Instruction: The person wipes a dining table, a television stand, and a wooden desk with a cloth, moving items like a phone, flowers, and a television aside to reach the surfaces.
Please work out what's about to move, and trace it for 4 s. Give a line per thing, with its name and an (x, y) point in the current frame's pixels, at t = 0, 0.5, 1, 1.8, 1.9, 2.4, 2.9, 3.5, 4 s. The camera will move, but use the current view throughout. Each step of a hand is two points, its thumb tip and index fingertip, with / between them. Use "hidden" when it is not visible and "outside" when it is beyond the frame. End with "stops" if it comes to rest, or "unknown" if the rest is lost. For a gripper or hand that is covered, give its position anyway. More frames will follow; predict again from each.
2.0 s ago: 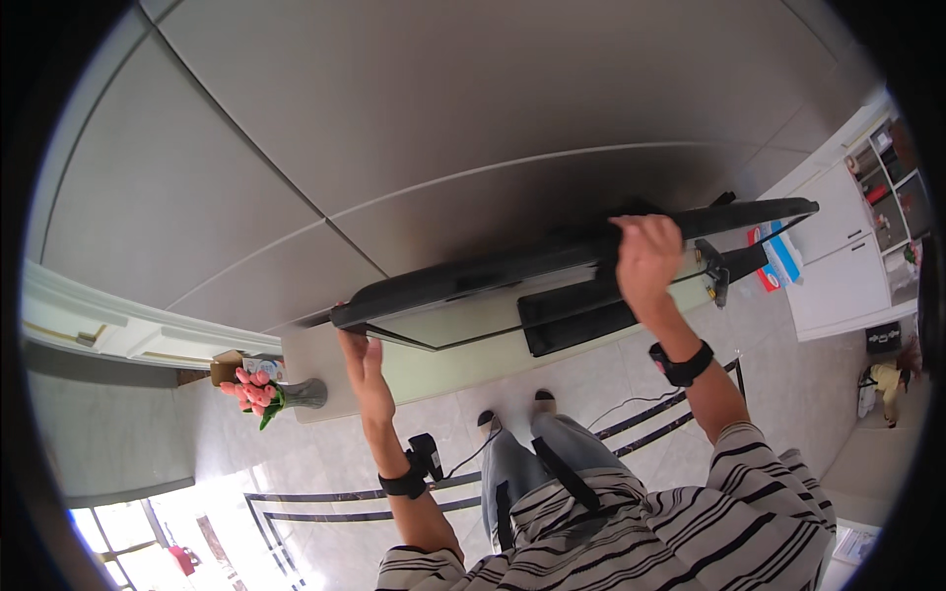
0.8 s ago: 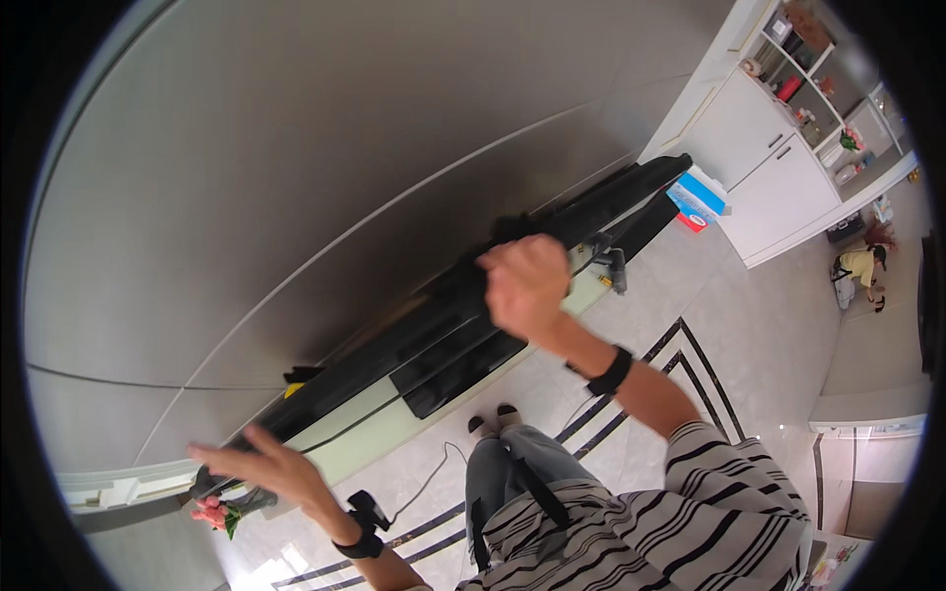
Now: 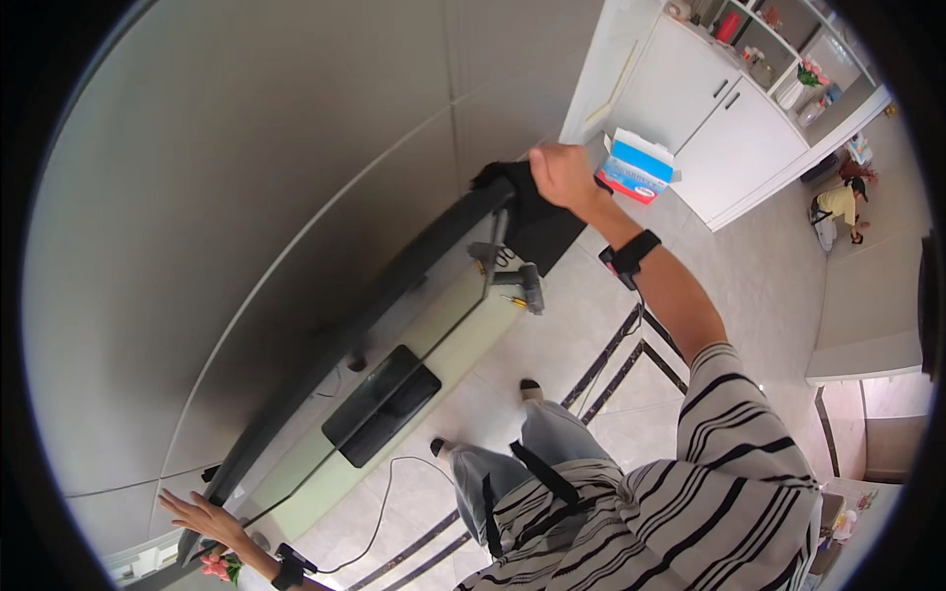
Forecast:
black rectangular cloth: (517, 182) (683, 275) (689, 212) (571, 197) (571, 189) (532, 217) (546, 197) (561, 253) (517, 228)
left hand: (191, 497)/(162, 494) (499, 358)/(489, 339) (618, 285)/(614, 266) (561, 258)/(537, 261) (561, 256)/(538, 261) (568, 262)/(547, 271) (569, 291)/(554, 307) (574, 300)/(567, 303) (576, 282)/(586, 292)
right hand: (533, 160)/(543, 168) (666, 260)/(665, 247) (702, 198)/(681, 198) (573, 217)/(564, 203) (573, 204)/(566, 192) (530, 229)/(517, 215) (542, 214)/(527, 205) (565, 263)/(548, 259) (518, 239)/(504, 228)

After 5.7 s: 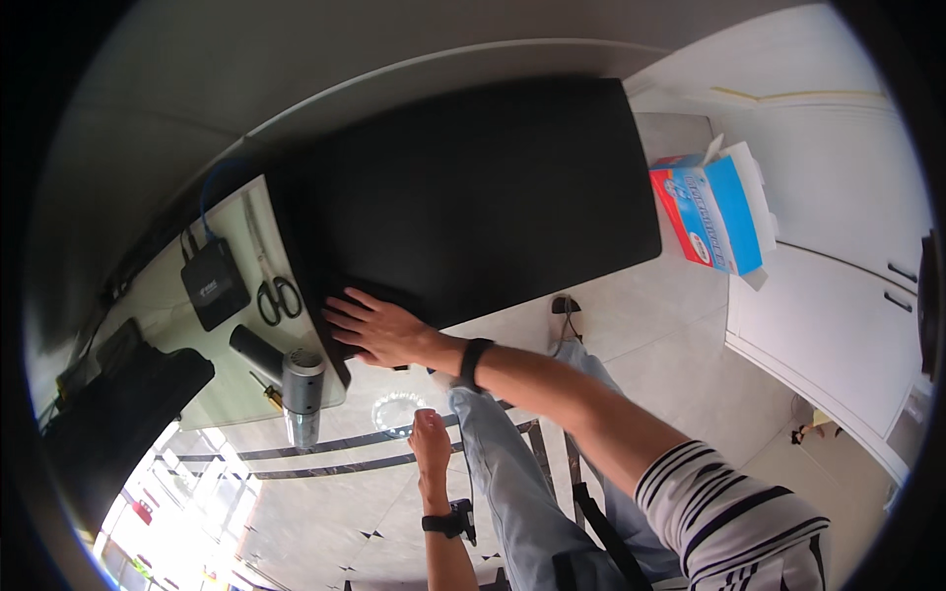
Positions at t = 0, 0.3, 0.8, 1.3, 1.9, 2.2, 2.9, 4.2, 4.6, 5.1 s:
black rectangular cloth: (370, 318) (558, 246) (646, 268) (752, 468) (757, 547) (742, 574) outside outside outside outside
left hand: (436, 411)/(434, 410) (464, 382)/(459, 379) (465, 406)/(461, 402) (768, 441)/(756, 415) (777, 542)/(776, 536) (767, 554)/(764, 552) (734, 575)/(734, 572) outside outside (707, 590)/(708, 590)
right hand: (356, 350)/(328, 323) (558, 298)/(527, 251) (629, 305)/(649, 261) (766, 485)/(747, 461) (745, 549)/(758, 537) (748, 573)/(750, 564) outside outside outside outside

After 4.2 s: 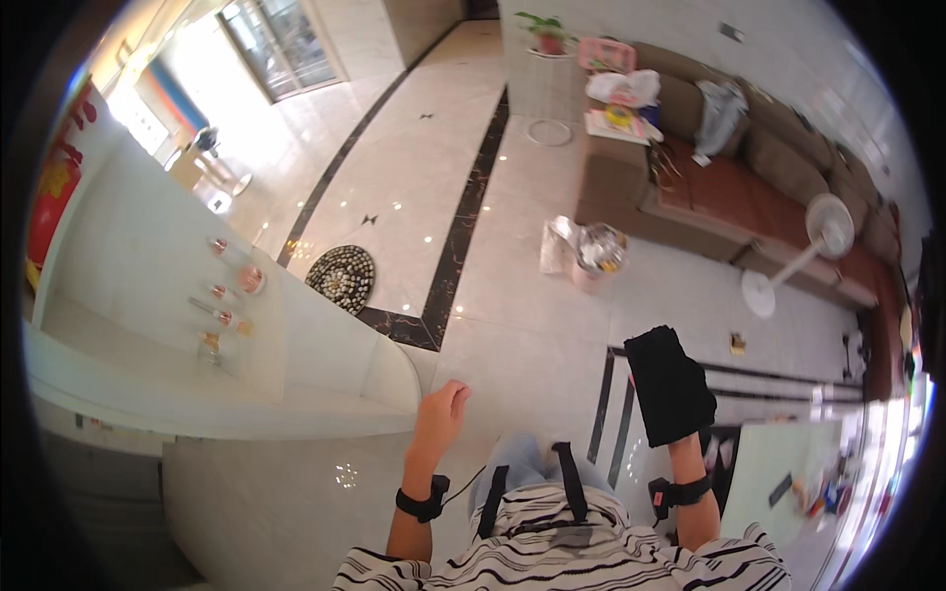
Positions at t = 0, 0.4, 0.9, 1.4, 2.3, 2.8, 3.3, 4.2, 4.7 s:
black rectangular cloth: (670, 386) (516, 118) (414, 61) (338, 52) (281, 58) (266, 63) (263, 63) (229, 81) (206, 98)
left hand: (465, 389)/(461, 396) (409, 240)/(403, 259) (357, 156)/(356, 159) (299, 140)/(298, 142) (256, 111)/(256, 115) (246, 111)/(247, 109) (249, 94)/(247, 98) (217, 113)/(215, 115) (194, 132)/(189, 136)
right hand: (643, 375)/(642, 343) (528, 177)/(522, 154) (436, 97)/(428, 87) (351, 77)/(347, 70) (291, 75)/(288, 72) (275, 81)/(273, 77) (274, 66)/(273, 69) (237, 78)/(233, 84) (211, 98)/(208, 104)

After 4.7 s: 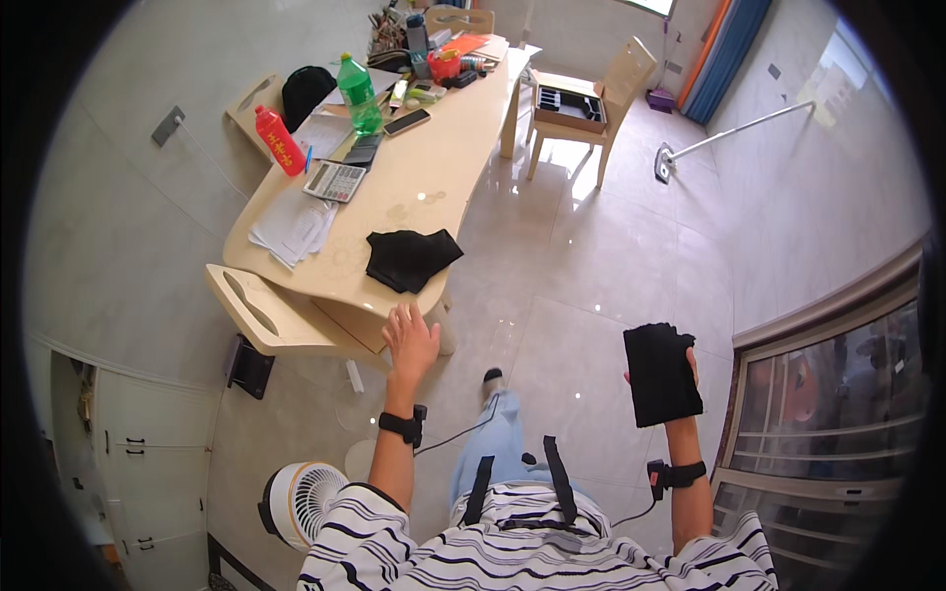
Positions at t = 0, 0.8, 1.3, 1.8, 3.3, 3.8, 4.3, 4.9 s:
black rectangular cloth: (662, 374) (442, 142) (421, 142) (421, 142) (469, 448) outside hidden hidden
black irregularly folded cloth: (411, 257) (411, 257) (407, 225) (385, 283) (399, 298) hidden hidden hidden
left hand: (436, 327)/(411, 304) (410, 285)/(377, 286) (400, 326)/(384, 348) (394, 356)/(396, 352) (484, 437)/(486, 415) outside outside unknown
right hand: (692, 347)/(658, 334) (447, 156)/(446, 141) (412, 244)/(393, 232) (399, 322)/(374, 306) (466, 389)/(451, 398) outside outside unknown

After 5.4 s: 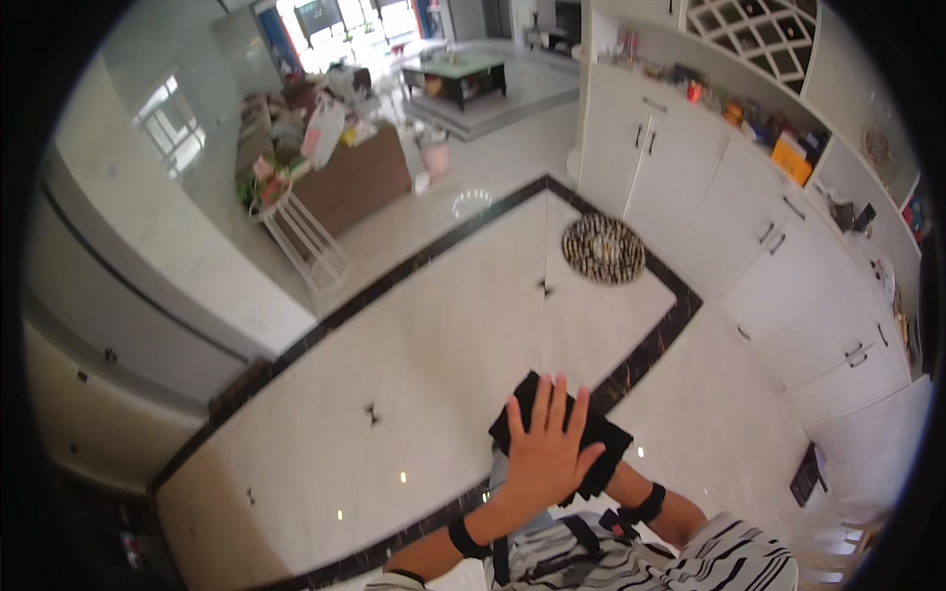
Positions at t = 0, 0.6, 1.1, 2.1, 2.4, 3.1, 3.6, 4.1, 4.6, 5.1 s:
black rectangular cloth: (562, 436) (502, 157) (468, 99) (496, 50) (509, 50) (507, 51) (461, 72) (490, 64) (454, 78) (491, 71)
left hand: (589, 446)/(568, 392) (537, 164)/(535, 145) (500, 96)/(501, 85) (464, 62)/(464, 64) (458, 74)/(456, 77) (446, 78)/(444, 82) (441, 86)/(439, 93) (440, 86)/(437, 94) (437, 86)/(437, 93) (434, 81)/(431, 91)

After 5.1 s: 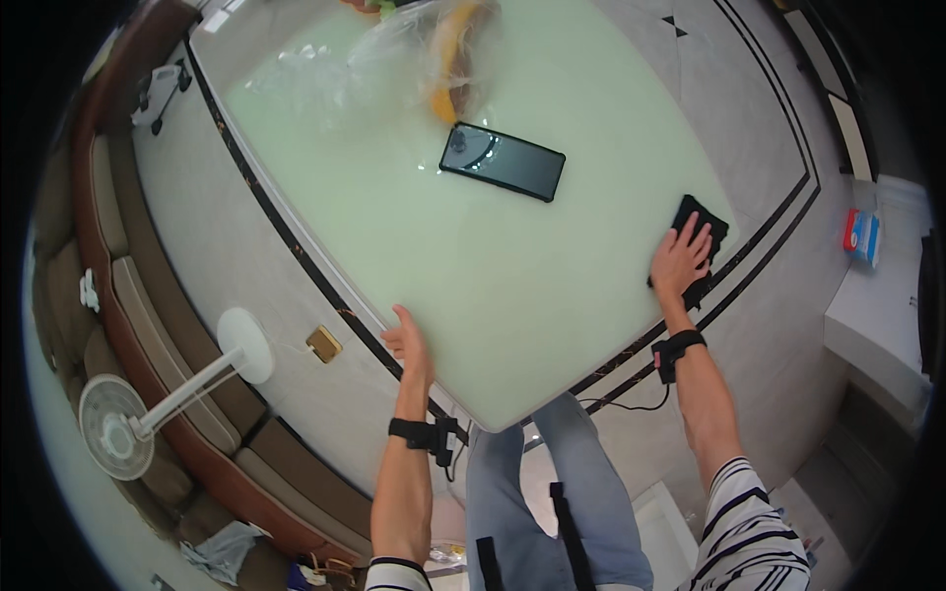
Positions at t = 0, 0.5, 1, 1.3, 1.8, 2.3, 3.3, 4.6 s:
black rectangular cloth: (690, 248) (428, 218) (445, 267) (320, 205) (430, 281) (277, 81) (343, 114) (262, 102)
left hand: (392, 304)/(389, 331) (370, 305)/(387, 308) (286, 180)/(265, 153) (273, 145)/(253, 122) (271, 154)/(255, 133) (228, 72)/(222, 57) (236, 88)/(232, 70) (221, 28)/(222, 35)
right hand: (667, 232)/(691, 212) (396, 220)/(412, 181) (408, 269)/(425, 234) (306, 205)/(312, 174) (417, 266)/(455, 263) (260, 86)/(287, 56) (336, 104)/(369, 85) (265, 93)/(287, 75)

